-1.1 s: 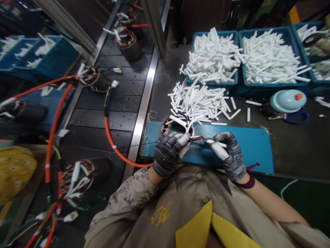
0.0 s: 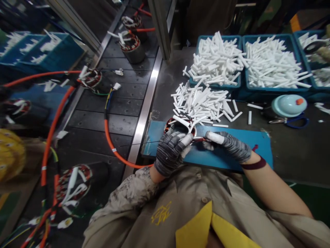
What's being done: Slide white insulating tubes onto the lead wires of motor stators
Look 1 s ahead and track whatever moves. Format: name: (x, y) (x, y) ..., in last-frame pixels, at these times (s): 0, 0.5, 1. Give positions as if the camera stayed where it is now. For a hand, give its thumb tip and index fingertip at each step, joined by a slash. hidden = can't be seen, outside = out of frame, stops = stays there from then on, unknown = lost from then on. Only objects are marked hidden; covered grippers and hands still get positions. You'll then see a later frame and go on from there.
white insulating tube: (207, 139) (204, 139) (200, 139)
right hand: (206, 135)/(208, 149) (232, 117)/(226, 122) (207, 138)/(213, 145)

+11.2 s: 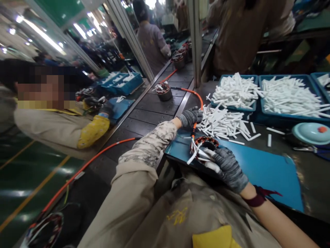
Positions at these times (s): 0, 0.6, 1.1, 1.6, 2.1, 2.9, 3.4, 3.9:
copper-wound motor stator with orange cable and green wire: (206, 149) (204, 153) (205, 147) (197, 147) stops
white insulating tube: hidden hidden hidden hidden (221, 150) (214, 160) (211, 159) hidden
left hand: (197, 125)/(200, 123) (144, 140)/(144, 137) (189, 160)/(198, 148) (206, 163)/(201, 149) (201, 163)/(201, 153) (204, 164)/(204, 150) stops
right hand: (209, 161)/(204, 150) (217, 153)/(205, 151) (236, 141)/(232, 136) (240, 143)/(241, 142) (220, 151)/(215, 148) (214, 161)/(210, 157) (218, 163)/(216, 163) (276, 154)/(297, 150)

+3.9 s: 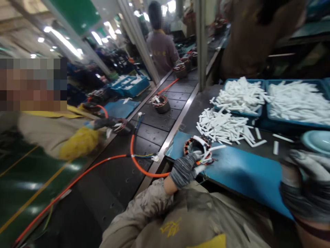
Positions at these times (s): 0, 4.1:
left hand: (205, 166)/(204, 156) (200, 154)/(199, 146)
right hand: (281, 163)/(302, 159) (323, 125)/(301, 136)

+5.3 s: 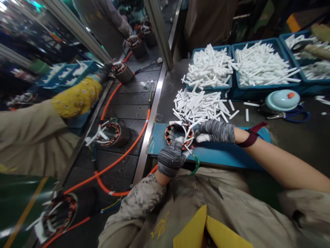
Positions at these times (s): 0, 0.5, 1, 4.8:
copper-wound motor stator with orange cable and green wire: (179, 138) (181, 144) (176, 145) (48, 146)
white insulating tube: hidden (193, 140) (197, 146) hidden
left hand: (188, 148)/(182, 138) (191, 147)/(184, 138) (190, 149)/(189, 141) (161, 138)/(157, 132)
right hand: (196, 142)/(192, 141) (193, 146)/(199, 142) (202, 148)/(203, 153) (217, 154)/(211, 149)

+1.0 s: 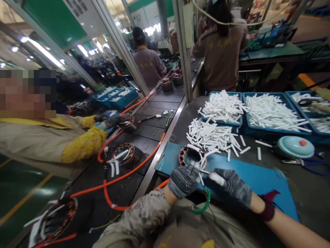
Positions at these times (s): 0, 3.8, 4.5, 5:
copper-wound motor stator with orange cable and green wire: (192, 159) (108, 143) stops
left hand: (199, 174)/(199, 165) (172, 157)/(170, 151) (195, 170)/(194, 164) (195, 170)/(194, 165)
right hand: (210, 174)/(212, 182) (227, 188)/(221, 181) stops

